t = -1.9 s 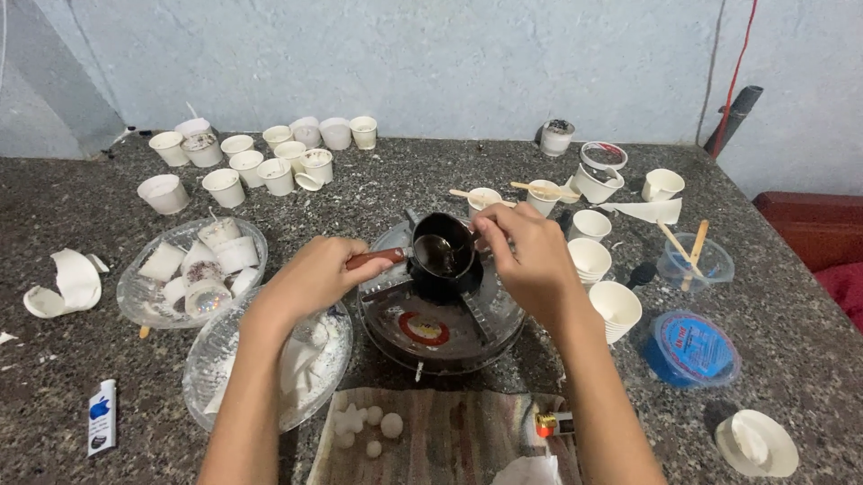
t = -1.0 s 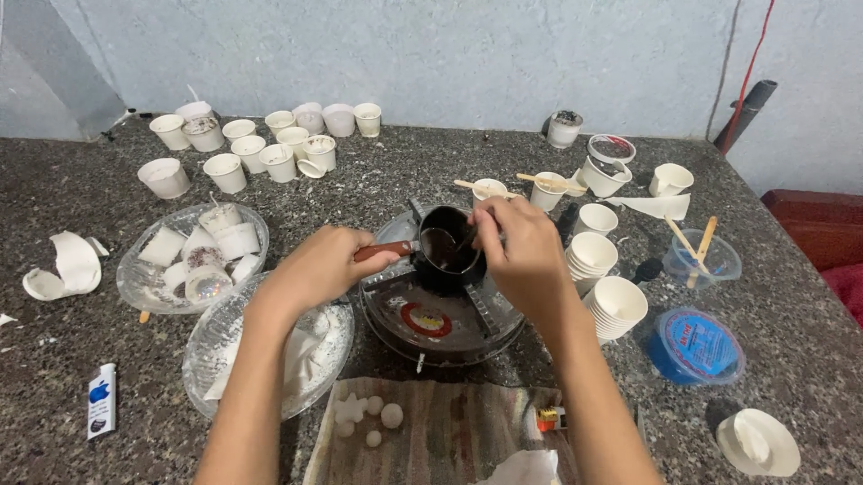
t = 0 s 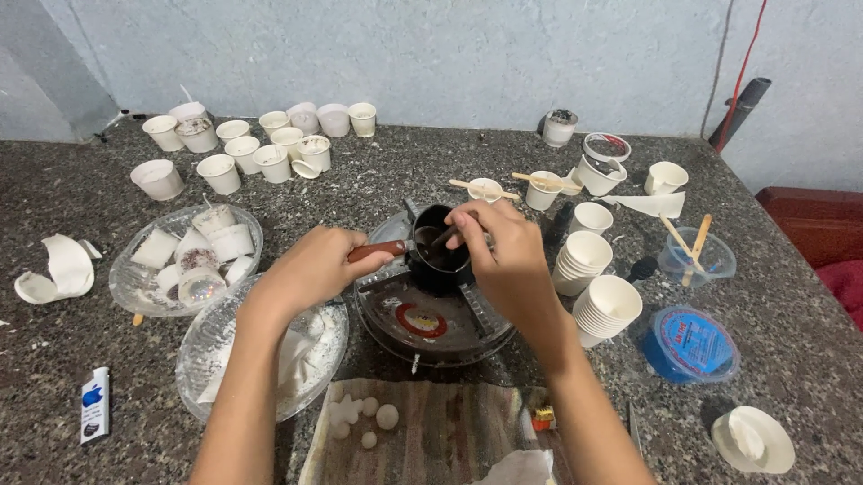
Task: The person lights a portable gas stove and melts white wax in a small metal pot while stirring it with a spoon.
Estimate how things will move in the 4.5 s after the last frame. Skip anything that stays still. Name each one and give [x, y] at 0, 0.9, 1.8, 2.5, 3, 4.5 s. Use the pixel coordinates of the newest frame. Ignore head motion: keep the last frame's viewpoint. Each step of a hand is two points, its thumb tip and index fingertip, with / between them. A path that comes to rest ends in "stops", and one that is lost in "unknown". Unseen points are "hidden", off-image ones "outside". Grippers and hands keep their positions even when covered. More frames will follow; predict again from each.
metal spoon: [445, 236] [464, 226] [452, 234] [444, 233] [446, 237] [468, 231]
right hand: [457, 211]/[448, 230] [471, 209]/[469, 223] [466, 208]/[456, 225] [456, 213]/[452, 228] [452, 212]/[446, 229] [475, 205]/[474, 226]

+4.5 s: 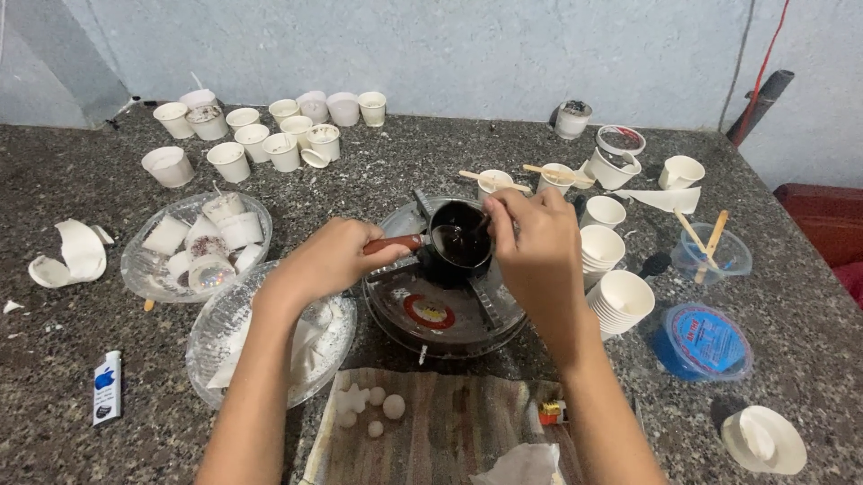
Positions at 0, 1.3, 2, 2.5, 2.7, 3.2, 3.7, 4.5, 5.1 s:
metal spoon: [481, 225] [460, 238] [464, 238] [477, 231] [461, 241] [482, 233] [493, 236] [513, 228] [513, 228]
left hand: [399, 254]/[373, 280] [386, 280]/[375, 281] [387, 278]/[377, 280] [387, 277]/[378, 275] [387, 278]/[377, 278] [387, 280]/[378, 279] [391, 286]/[381, 281] [371, 264]/[364, 244] [367, 274]/[352, 248]
right hand: [489, 198]/[487, 219] [470, 215]/[474, 243] [475, 218]/[471, 242] [481, 212]/[477, 233] [476, 214]/[470, 238] [484, 210]/[480, 229] [514, 219]/[516, 233] [579, 164]/[577, 162] [579, 168]/[582, 166]

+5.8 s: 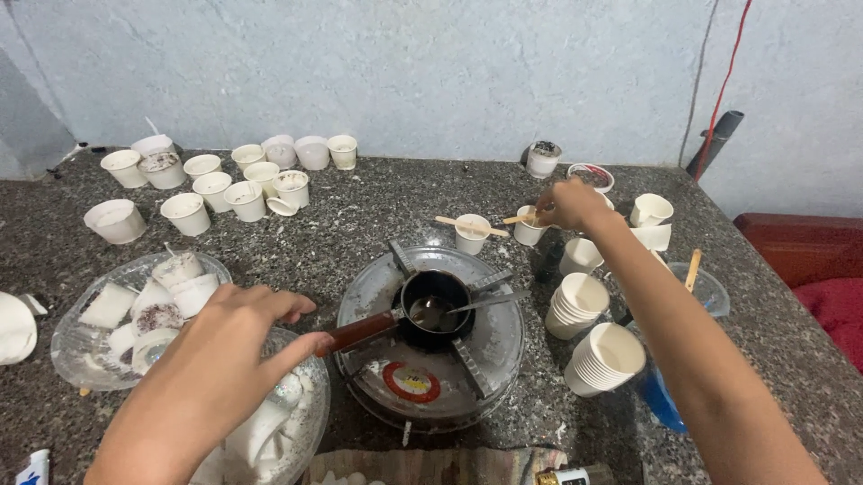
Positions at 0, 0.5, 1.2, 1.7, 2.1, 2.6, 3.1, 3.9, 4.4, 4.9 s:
small metal pot with wooden handle: [431, 304] [431, 304] [431, 304] [431, 304] [431, 304] [428, 271] [429, 274] [402, 303] [398, 372] [394, 396]
metal spoon: [483, 302] [483, 302] [483, 302] [483, 302] [483, 302] [467, 271] [448, 260] [425, 290] [418, 386] [441, 404]
paper cup with wooden stick across it: [530, 225] [530, 225] [524, 285] [434, 435] stops
left hand: [326, 341]/[309, 313] [324, 341]/[306, 313] [328, 342]/[322, 306] [349, 420]/[334, 399] [344, 333]/[334, 298] [356, 299]/[334, 299] [372, 305]/[351, 318] [358, 336]/[338, 379] [334, 430]/[322, 425] [335, 453]/[306, 450]
right hand: [535, 222]/[536, 212] [533, 231]/[528, 187] [564, 302]/[532, 254] [441, 463]/[426, 434] [499, 354]/[485, 319] [487, 257]/[504, 252] [460, 241]/[463, 231] [448, 267]/[433, 270] [459, 348]/[441, 345] [495, 382]/[476, 375]

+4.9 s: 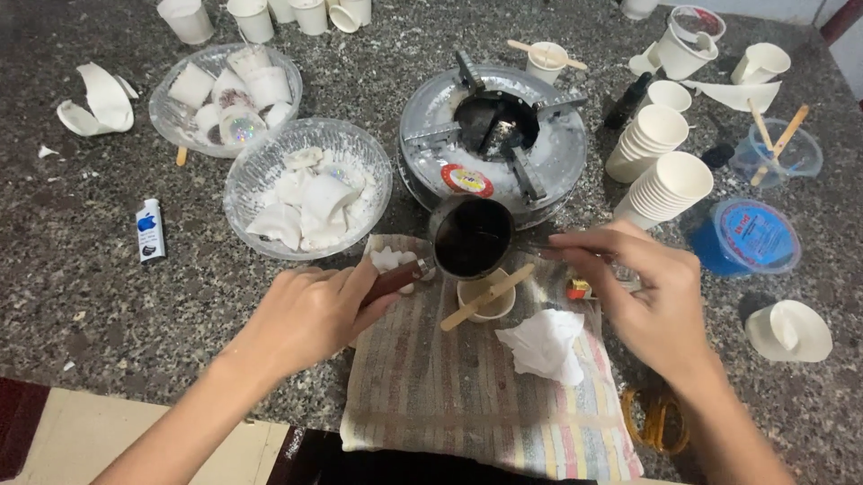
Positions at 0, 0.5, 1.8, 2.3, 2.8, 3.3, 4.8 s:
metal spoon: [534, 245] [527, 250] [532, 257] [531, 257] [530, 264] [533, 257] [539, 257]
left hand: [390, 298]/[362, 291] [390, 294]/[368, 274] [385, 290]/[356, 284] [385, 288]/[353, 289] [383, 287]/[353, 289] [383, 285]/[351, 290] [389, 270]/[350, 275]
right hand: [572, 251]/[552, 241] [567, 260]/[554, 253] [573, 272]/[566, 260] [583, 272]/[569, 266] [579, 287]/[567, 268] [587, 275]/[568, 263] [593, 275]/[576, 265]

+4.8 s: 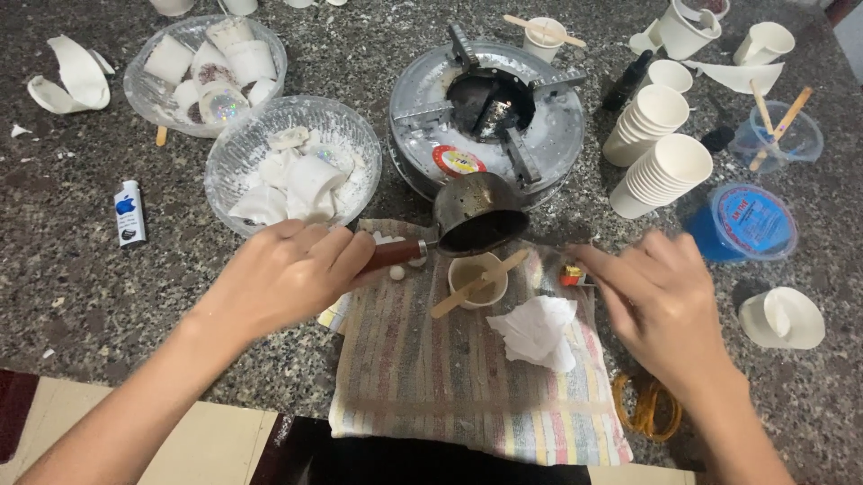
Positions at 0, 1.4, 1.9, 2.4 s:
metal spoon: [543, 247] [557, 278] stops
left hand: [384, 258]/[343, 263] [369, 235]/[348, 252] [374, 242]/[351, 252] [375, 243]/[348, 256]
right hand: [596, 264]/[578, 253] [613, 293]/[595, 281] [610, 292]/[593, 284] [602, 297]/[587, 288]

